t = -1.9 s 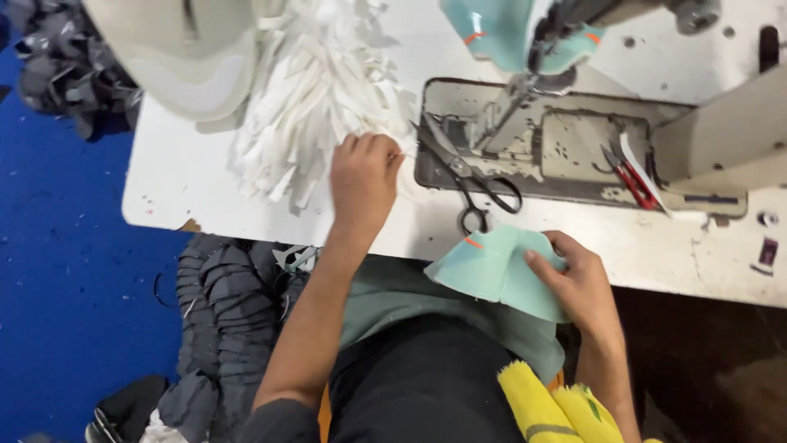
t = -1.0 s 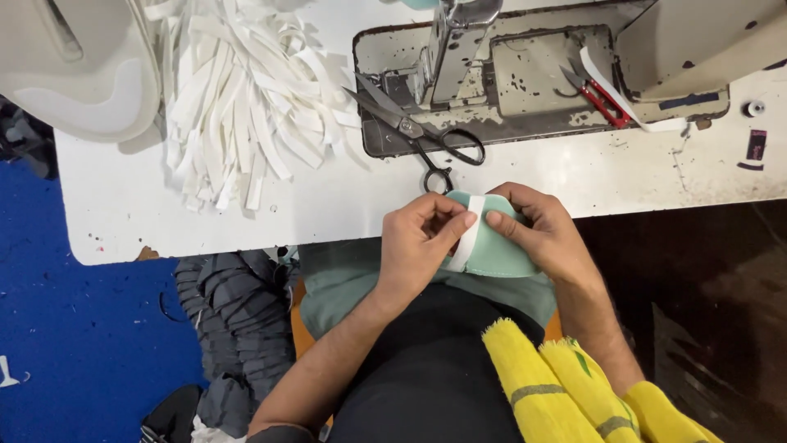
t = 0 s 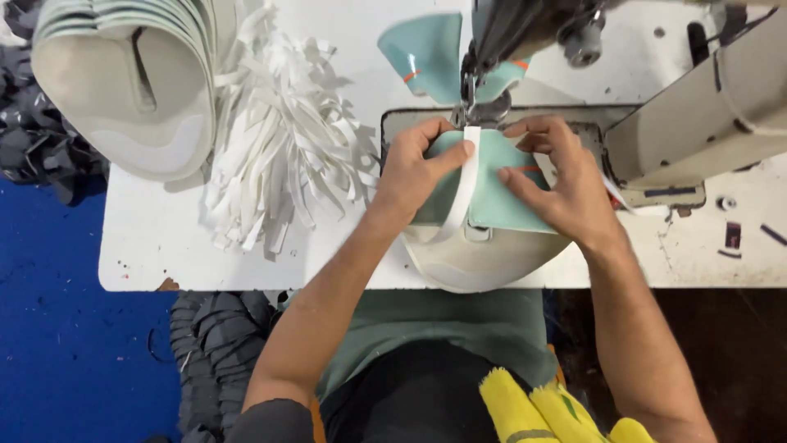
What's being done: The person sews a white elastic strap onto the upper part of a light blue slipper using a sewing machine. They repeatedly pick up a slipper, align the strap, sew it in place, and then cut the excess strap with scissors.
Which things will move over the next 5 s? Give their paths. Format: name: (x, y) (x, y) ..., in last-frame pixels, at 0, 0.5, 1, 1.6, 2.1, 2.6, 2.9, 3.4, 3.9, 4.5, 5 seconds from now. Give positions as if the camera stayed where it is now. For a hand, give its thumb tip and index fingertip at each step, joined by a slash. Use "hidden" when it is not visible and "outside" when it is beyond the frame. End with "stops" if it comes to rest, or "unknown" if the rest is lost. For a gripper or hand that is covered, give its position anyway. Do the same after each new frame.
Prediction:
black-handled scissors: (430, 191) (430, 191) (430, 191) (430, 191) (430, 191) (430, 191) (430, 191) (455, 230) (451, 225) (435, 214) (448, 208)
light blue slipper upper: (443, 59) (443, 59) (443, 59) (443, 59) (443, 59) (443, 59) (443, 59) (443, 59) (369, 82) outside hidden
light blue slipper upper: (486, 197) (482, 180) (477, 160) (474, 140) (480, 135) (485, 135) (487, 131) (490, 117) (493, 124) (493, 124) (488, 97)
white elastic strap: (466, 185) (457, 169) (463, 160) (466, 148) (472, 146) (458, 103) (448, 96) (489, 92) (489, 92) (489, 92) (448, 104)
left hand: (470, 151)/(461, 154) (459, 122)/(463, 119) (465, 122)/(453, 91) (470, 116)/(454, 62) (474, 117)/(457, 61) (465, 130)/(467, 120) (467, 122)/(463, 114) (467, 145)/(460, 131) (371, 107)/(347, 87) (360, 73)/(298, 15) (419, 114)/(435, 71)
right hand: (502, 178)/(520, 135) (496, 142)/(507, 109) (494, 116)/(502, 86) (534, 151)/(547, 123) (504, 146)/(530, 103) (495, 101)/(517, 39) (493, 86)/(503, 56) (467, 242)/(470, 219) (462, 263)/(468, 256) (435, 244)/(456, 235) (504, 160)/(540, 126)

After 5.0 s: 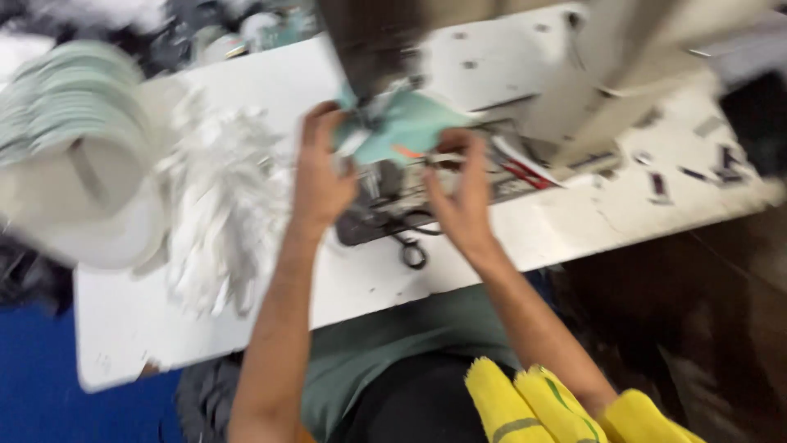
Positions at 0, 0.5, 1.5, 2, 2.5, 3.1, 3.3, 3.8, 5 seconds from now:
black-handled scissors: (401, 229) (401, 229) (401, 229) (380, 222) (377, 235) outside (738, 134) (717, 128) (463, 186)
light blue slipper upper: (400, 123) (359, 114) (374, 103) (368, 103) stops
light blue slipper upper: (80, 197) (80, 197) (80, 197) (80, 197) (80, 197) (80, 197) (80, 197) (80, 197) (102, 206)
white elastic strap: (354, 140) (362, 135) (360, 124) stops
left hand: (344, 152)/(344, 114) (363, 154)/(364, 160) (351, 144)/(351, 140) (346, 263)/(334, 253) (363, 271)/(357, 263) (367, 273)/(363, 265) (369, 273)/(364, 264) (371, 271)/(366, 261) (152, 232)/(92, 258)
right hand: (426, 174)/(444, 138) (413, 164)/(386, 144) (633, 103)/(691, 57) (412, 245)/(409, 221) (400, 260)/(402, 240) (757, 152)/(786, 152) (691, 123)/(712, 125) (669, 123)/(688, 121) (467, 244)/(465, 235)

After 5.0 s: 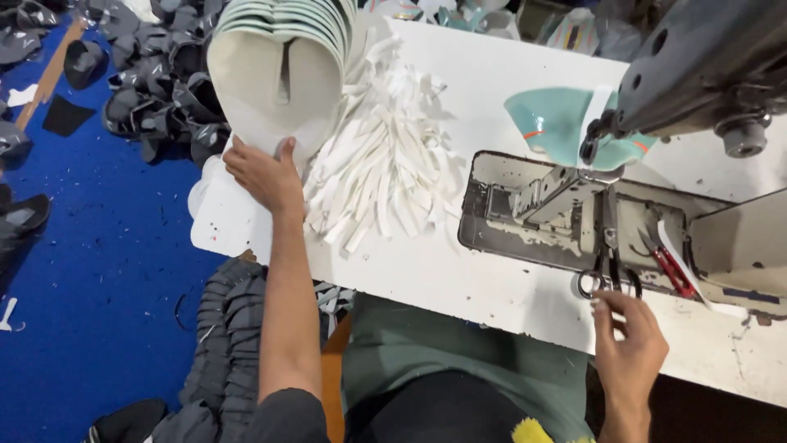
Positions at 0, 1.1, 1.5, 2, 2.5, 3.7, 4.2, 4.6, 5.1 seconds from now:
light blue slipper upper: (273, 96) (539, 343) (552, 320) (583, 324) (577, 330) (556, 361) (595, 284) (589, 239) (582, 222)
white elastic strap: hidden hidden (521, 356) (543, 326) (547, 334) (538, 354) (564, 273) (559, 222) (557, 208)
left hand: (292, 138)/(236, 137) (438, 187)/(439, 180) (521, 339)/(521, 325) (542, 318)/(538, 315) (548, 322)/(542, 316) (549, 332)/(535, 323) (573, 238)/(560, 232) (570, 183)/(567, 179) (568, 167)/(565, 158)
right hand: (598, 299)/(600, 289) (572, 324)/(575, 310) (549, 309)/(550, 300) (556, 329)/(550, 317) (553, 332)/(547, 326) (550, 332)/(548, 334) (602, 273)/(622, 237) (607, 216)/(621, 188) (607, 188)/(619, 164)

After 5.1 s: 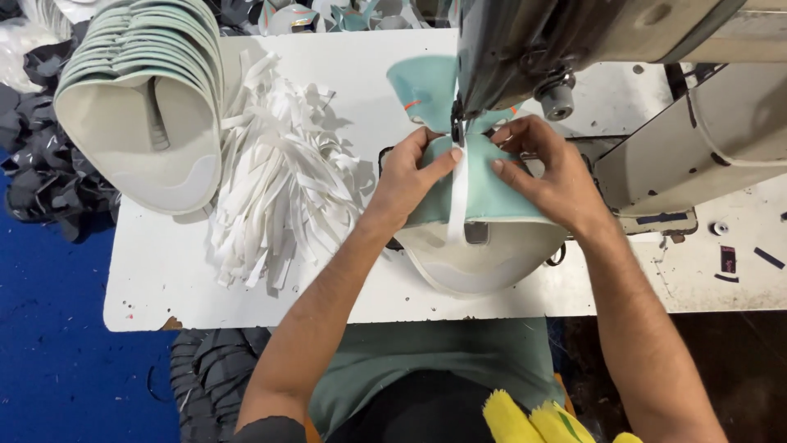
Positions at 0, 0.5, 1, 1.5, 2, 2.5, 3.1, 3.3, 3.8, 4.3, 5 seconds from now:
black-handled scissors: (556, 255) (556, 255) (556, 255) (556, 255) (556, 255) (525, 235) (465, 293) (455, 250) (438, 209) (423, 239) (423, 236)
light blue slipper upper: (437, 94) (437, 94) (437, 94) (437, 94) (437, 94) (437, 94) (368, 130) (355, 129) (359, 129) hidden hidden
light blue slipper upper: (477, 207) (474, 185) (468, 177) (484, 172) (489, 163) (491, 146) (489, 149) (489, 149) (489, 149) (491, 154) (442, 114)
white elastic strap: (435, 97) (435, 97) (435, 97) (435, 97) (435, 97) (435, 97) (377, 156) (359, 159) (368, 156) hidden hidden
white elastic strap: (459, 194) (461, 183) (464, 174) (480, 151) (447, 137) (488, 120) (488, 120) (488, 120) (488, 120) (488, 120) (457, 142)
left hand: (455, 153)/(455, 142) (456, 152)/(447, 125) (456, 147)/(449, 110) (451, 151)/(441, 127) (467, 168)/(463, 152) (470, 166)/(460, 159) (387, 165)/(377, 152) (364, 155)/(359, 156) (361, 160)/(356, 161) (420, 139)/(433, 105) (443, 152)/(444, 153)
right hand: (494, 167)/(500, 139) (492, 142)/(497, 118) (502, 197)/(519, 153) (508, 146)/(521, 99) (490, 132)/(495, 94) (527, 244)/(546, 221) (471, 330)/(470, 322) (444, 286)/(457, 263) (421, 251)/(441, 236) (453, 253)/(446, 226) (500, 179)/(468, 156)

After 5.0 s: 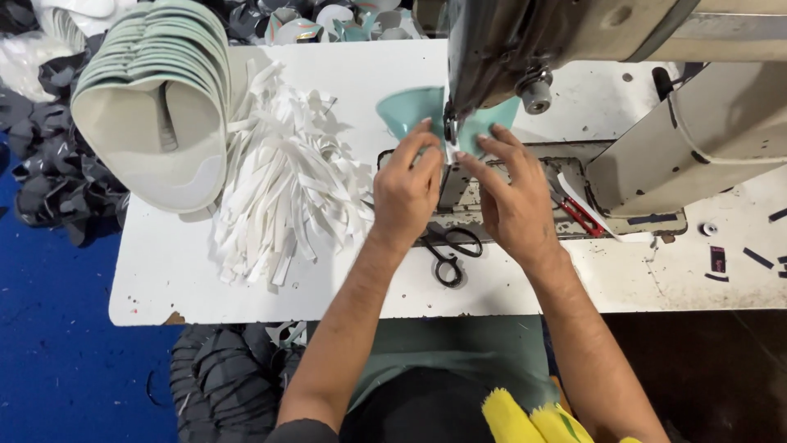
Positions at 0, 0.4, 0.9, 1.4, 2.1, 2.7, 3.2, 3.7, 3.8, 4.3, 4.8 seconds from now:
light blue slipper upper: (151, 140) (151, 140) (151, 140) (140, 164) (469, 305) (466, 315) (484, 315) (482, 312) (481, 314) (476, 307) (465, 221)
white elastic strap: (451, 145) (441, 129) (421, 99) stops
white elastic strap: hidden hidden hidden hidden hidden (306, 237) (457, 312) (465, 310) (465, 313) (471, 308) (444, 203)
left hand: (438, 154)/(439, 155) (435, 141)/(435, 140) (234, 145)/(164, 151) (170, 220)/(139, 216) (365, 297)/(371, 281) (312, 237)/(302, 227) (454, 288)/(453, 288) (467, 294)/(463, 293) (468, 295)/(463, 294) (474, 288)/(462, 288) (447, 167)/(449, 163)
right hand: (492, 179)/(461, 157) (745, 157)/(766, 140) (653, 240)/(652, 231) (543, 260)/(533, 251) (517, 276)/(512, 252) (496, 289)/(496, 279) (488, 295)/(478, 287) (480, 297)/(477, 298) (479, 296)/(479, 297) (486, 291)/(488, 283) (480, 194)/(486, 162)

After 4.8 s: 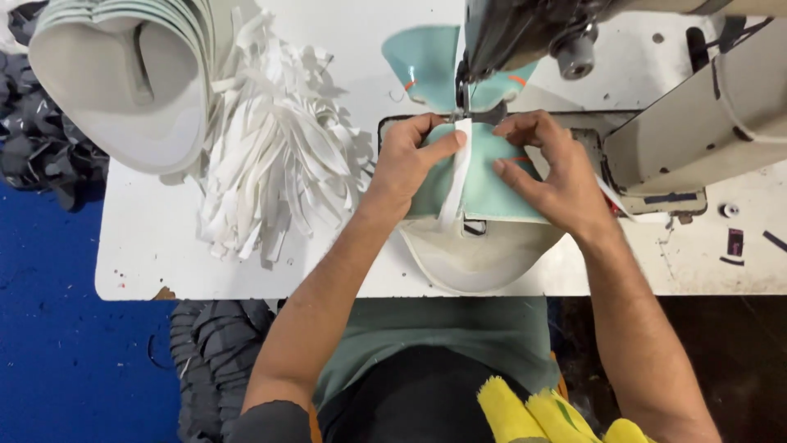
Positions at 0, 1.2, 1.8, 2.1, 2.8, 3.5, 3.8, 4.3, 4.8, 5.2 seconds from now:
black-handled scissors: (425, 204) (425, 204) (425, 204) (425, 204) (425, 204) (468, 254) (457, 237) (439, 201) (456, 213) (456, 213)
light blue slipper upper: (445, 68) (445, 68) (445, 68) (445, 68) (445, 68) (445, 68) (371, 96) (349, 74) hidden hidden
light blue slipper upper: (480, 197) (478, 143) (486, 143) (484, 137) (491, 128) (493, 123) (492, 120) (492, 120) (494, 103) (448, 87)
white elastic strap: (443, 53) (443, 53) (443, 53) (443, 53) (443, 53) (443, 53) (378, 122) (348, 101) hidden hidden
white elastic strap: (456, 176) (460, 154) (472, 153) (458, 108) (492, 95) (492, 95) (492, 95) (492, 95) (447, 121) (467, 116)
left hand: (462, 137)/(464, 133) (474, 129)/(447, 70) (486, 127)/(445, 80) (472, 148)/(463, 128) (472, 142)/(462, 135) (473, 157)/(461, 143) (393, 131)/(380, 119) (358, 102)/(334, 85) (428, 124)/(435, 107) (452, 136)/(454, 140)
right hand: (497, 167)/(506, 131) (540, 120)/(552, 91) (519, 145)/(542, 90) (496, 110)/(521, 51) (489, 245)/(491, 227) (469, 270)/(476, 261) (461, 284)/(469, 288) (438, 241)/(449, 245) (465, 200)/(474, 157) (504, 157)/(482, 126)

